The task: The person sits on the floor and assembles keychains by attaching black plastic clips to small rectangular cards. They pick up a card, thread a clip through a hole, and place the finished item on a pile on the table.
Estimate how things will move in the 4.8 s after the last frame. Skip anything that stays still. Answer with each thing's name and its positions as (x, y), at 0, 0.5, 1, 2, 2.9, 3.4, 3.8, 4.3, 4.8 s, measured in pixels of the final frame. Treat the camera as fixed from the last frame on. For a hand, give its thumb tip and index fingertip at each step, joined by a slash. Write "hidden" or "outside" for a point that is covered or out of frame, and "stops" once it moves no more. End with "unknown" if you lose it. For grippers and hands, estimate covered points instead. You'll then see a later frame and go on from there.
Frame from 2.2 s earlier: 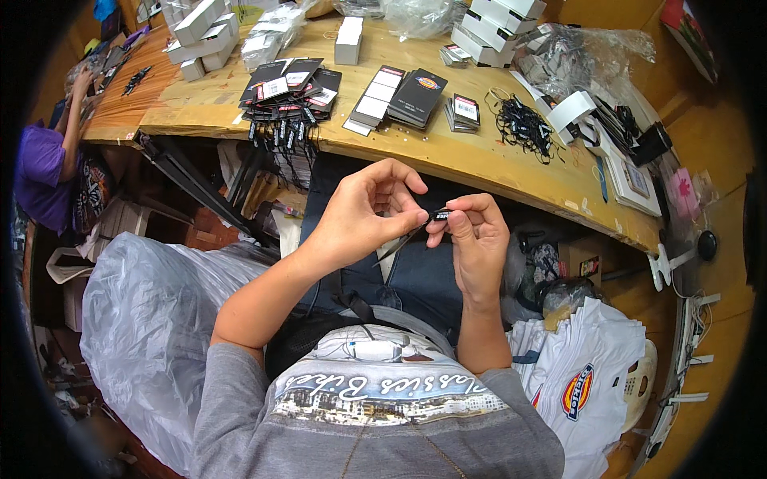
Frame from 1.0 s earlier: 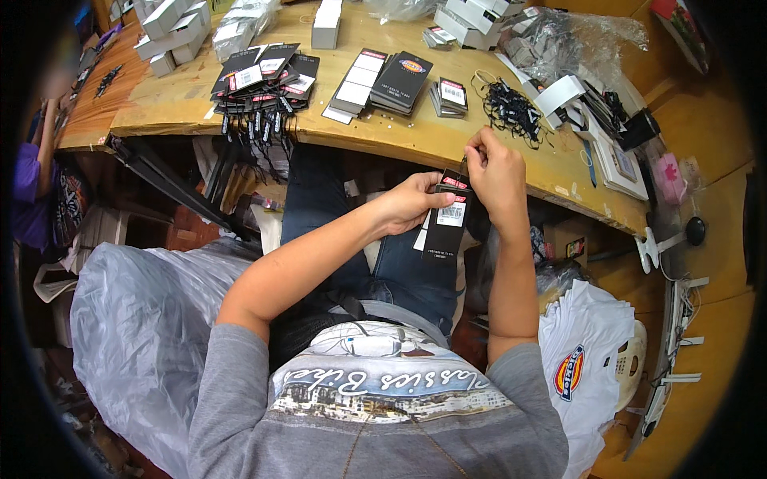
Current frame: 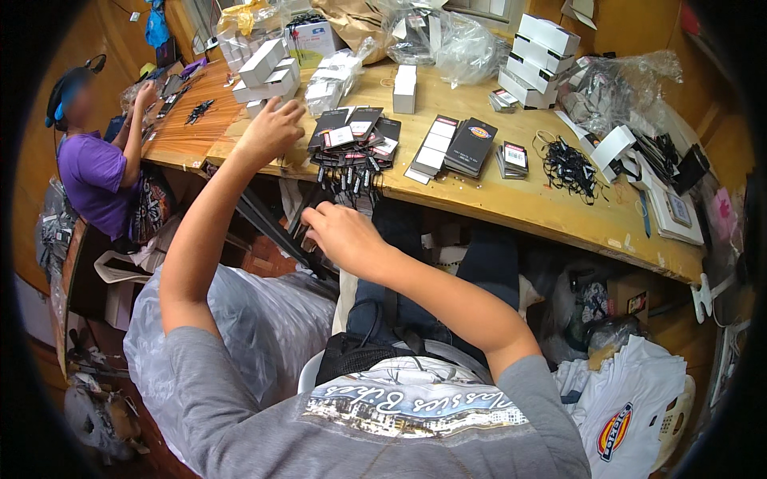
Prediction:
black hang tag set with cord: (356, 167) (290, 139) stops
black Dickies hang tag: (471, 144) (471, 144) (471, 138) (471, 180) (496, 232) (500, 242) (498, 242) (501, 247) (539, 264)
long white label tag: (434, 144) (434, 144) (437, 139) (449, 214) (465, 255) (473, 276) (470, 277) (470, 279) hidden
small barcode tag: (514, 157) (514, 157) (514, 157) (510, 149) (492, 220) (496, 229) (495, 231) (499, 234) (534, 262)
black cord with plastic clip: hidden hidden hidden hidden hidden hidden (599, 163) (620, 137) (537, 216)
left hand: (290, 133)/(293, 131) (433, 154)/(441, 114) (438, 143)/(444, 104) (456, 149)/(453, 142) (486, 207)/(476, 198) (490, 217)/(489, 205) (491, 220)/(489, 208) (495, 224)/(496, 212) (530, 252)/(533, 240)
right hand: (314, 229)/(314, 221) (482, 146)/(498, 117) (482, 136)/(495, 114) (514, 153)/(520, 138) (507, 203)/(517, 189) (595, 158)/(600, 166) (596, 155)/(600, 160) (629, 115)/(625, 119) (553, 206)/(541, 206)

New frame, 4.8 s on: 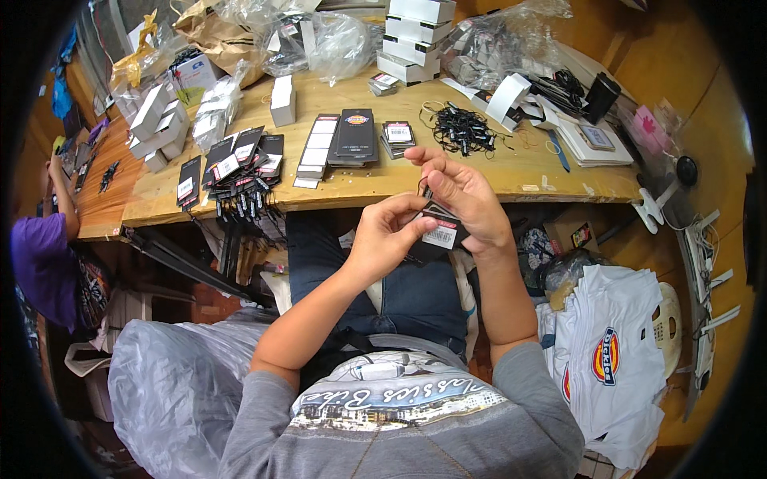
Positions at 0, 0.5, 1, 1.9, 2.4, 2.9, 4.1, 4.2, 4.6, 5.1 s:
black Dickies hang tag: (436, 235) (417, 269) (404, 268) (362, 233) (372, 237) (386, 232) (383, 225) (387, 226) (402, 240) (398, 247)
small barcode tag: (441, 232) (411, 283) (395, 284) (391, 238) hidden hidden hidden hidden hidden hidden
black cord with plastic clip: (425, 187) (487, 189) (481, 212) hidden hidden (396, 271) hidden hidden hidden (396, 280)
left hand: (433, 224)/(433, 211) (411, 271)/(413, 266) (396, 271)/(395, 266) (385, 231)/(355, 220) (391, 238)/(364, 231) (386, 242)/(383, 226) (374, 234)/(380, 222) (374, 234)/(378, 221) (381, 249)/(385, 240) (380, 246)/(387, 242)
right hand: (438, 173)/(427, 176) (530, 152)/(519, 153) (557, 156)/(545, 152) (402, 241)/(410, 238) (406, 241)/(414, 235) (410, 230)/(416, 228) (408, 246)/(418, 242) stops

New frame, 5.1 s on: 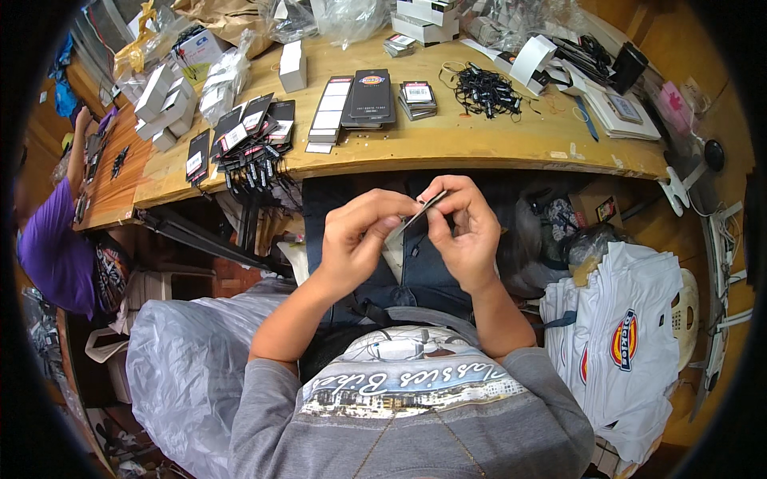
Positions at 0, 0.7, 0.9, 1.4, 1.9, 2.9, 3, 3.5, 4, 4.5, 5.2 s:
black Dickies hang tag: (418, 214) (405, 255) (411, 257) (414, 206) (404, 260) (434, 202) (446, 192) (445, 215) (225, 174) (197, 161) (194, 160)
long white label tag: hidden (397, 249) (399, 235) (404, 197) (401, 248) hidden hidden (437, 246) hidden hidden hidden
black cord with plastic clip: (416, 250) (404, 209) (355, 176) (440, 204) (437, 211) (459, 157) (453, 149) (446, 160) (307, 183) (201, 195) hidden
left hand: (399, 213)/(406, 209) (393, 201)/(394, 202) (332, 162)/(336, 160) (379, 193)/(382, 187) (416, 215)/(405, 190) (456, 200)/(440, 171) (461, 197)/(450, 177) (451, 195)/(450, 186) (223, 166)/(242, 147) (201, 126)/(210, 122) (336, 119)/(341, 69)
right hand: (426, 215)/(439, 212) (429, 238)/(429, 230) (428, 243)/(424, 231) (436, 212)/(433, 192) (442, 214)/(440, 198) (465, 158)/(462, 151) (461, 145)/(458, 142) (453, 141)/(450, 141) (356, 184)/(341, 170) (275, 224)/(269, 215) (373, 96)/(382, 62)

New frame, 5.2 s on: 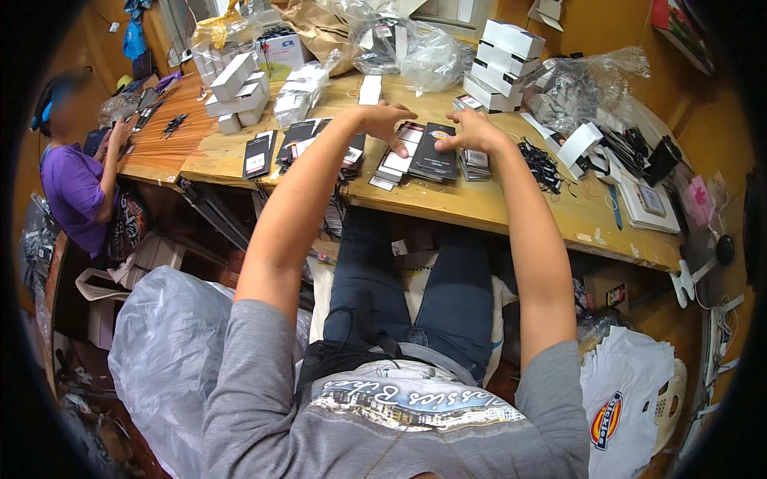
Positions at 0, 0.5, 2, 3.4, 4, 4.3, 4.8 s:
black Dickies hang tag: (435, 151) (437, 146) (425, 190) (459, 249) (477, 250) (488, 255) (483, 283)
long white label tag: (401, 151) (402, 149) hidden (437, 267) hidden hidden hidden
small barcode tag: (476, 158) hidden (481, 152) (468, 235) (488, 240) (500, 250) (497, 279)
black cord with plastic clip: hidden hidden hidden (566, 197) (588, 151) (579, 174) (508, 252)
left hand: (398, 160)/(413, 114) (402, 158)/(412, 110) (420, 155)/(421, 160) (459, 228)/(461, 220) (475, 233)/(478, 222) (490, 244)/(496, 233) (490, 268)/(495, 262)
right hand: (437, 148)/(450, 118) (440, 145)/(452, 115) (486, 149)/(493, 141) (558, 176)/(564, 178) (596, 149)/(594, 140) (592, 162)/(591, 156) (556, 217)/(555, 210)

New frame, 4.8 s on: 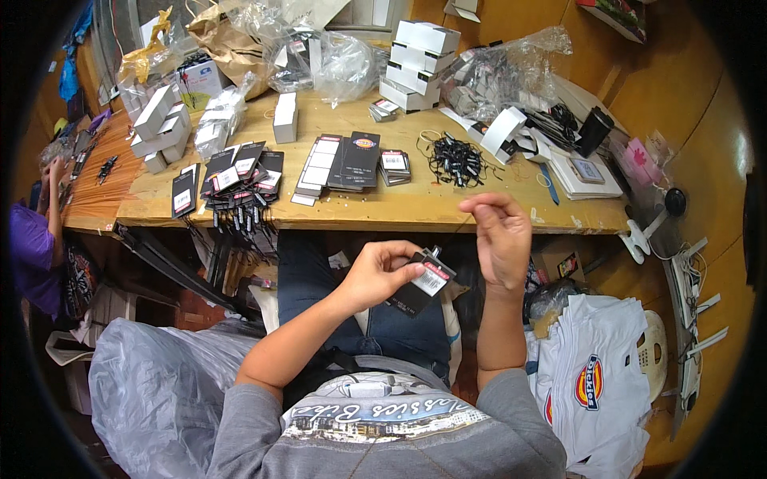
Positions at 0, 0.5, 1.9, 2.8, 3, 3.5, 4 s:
black Dickies hang tag: (421, 284) (386, 264) (400, 260) (393, 248) (397, 252) stops
long white label tag: hidden (367, 294) hidden hidden hidden (371, 267) (372, 267)
small barcode tag: (431, 278) (386, 248) hidden hidden hidden hidden hidden
black cord with plastic clip: (436, 250) hidden hidden hidden hidden (394, 298) (397, 300)
left hand: (423, 268)/(428, 261) (377, 240)/(381, 230) (381, 271)/(395, 260) (365, 263)/(380, 242) (365, 267)/(387, 247) (376, 275)/(389, 258) (373, 274)/(384, 259)
right hand: (481, 207)/(478, 199) (473, 236)/(471, 232) (405, 256)/(413, 258) (407, 258)/(416, 257) (407, 260)/(413, 259) (406, 259)/(416, 256) (403, 259)/(407, 257)

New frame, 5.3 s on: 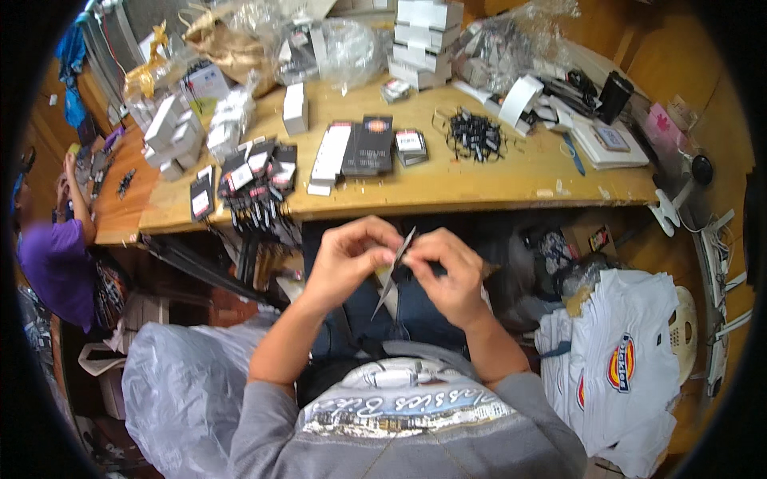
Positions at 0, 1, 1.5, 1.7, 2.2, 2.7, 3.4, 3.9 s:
black Dickies hang tag: (398, 263) (374, 301) (406, 281) (401, 296) (423, 276) (423, 285) (430, 278) (438, 258)
long white label tag: (383, 297) (342, 337) (341, 329) (362, 298) (406, 293) (416, 290) (429, 287) (432, 294)
small barcode tag: hidden hidden (406, 276) (405, 283) (427, 269) (426, 274) (436, 253) (441, 241)
black cord with plastic clip: hidden hidden hidden hidden (419, 242) (433, 244) (453, 219) (442, 199)
left hand: (395, 257)/(397, 243) (354, 213)/(361, 221) (320, 199)/(331, 203) (337, 208)/(347, 207) (402, 231)/(405, 217) (419, 245)/(404, 228) (413, 215)/(430, 219) (446, 232)/(459, 224)
right hand: (409, 260)/(419, 254) (407, 282)/(408, 276) (404, 273)/(402, 254) (410, 273)/(412, 259) (434, 246)/(436, 236) (439, 243)/(440, 233) (451, 219)/(456, 211) (448, 189)/(450, 187)

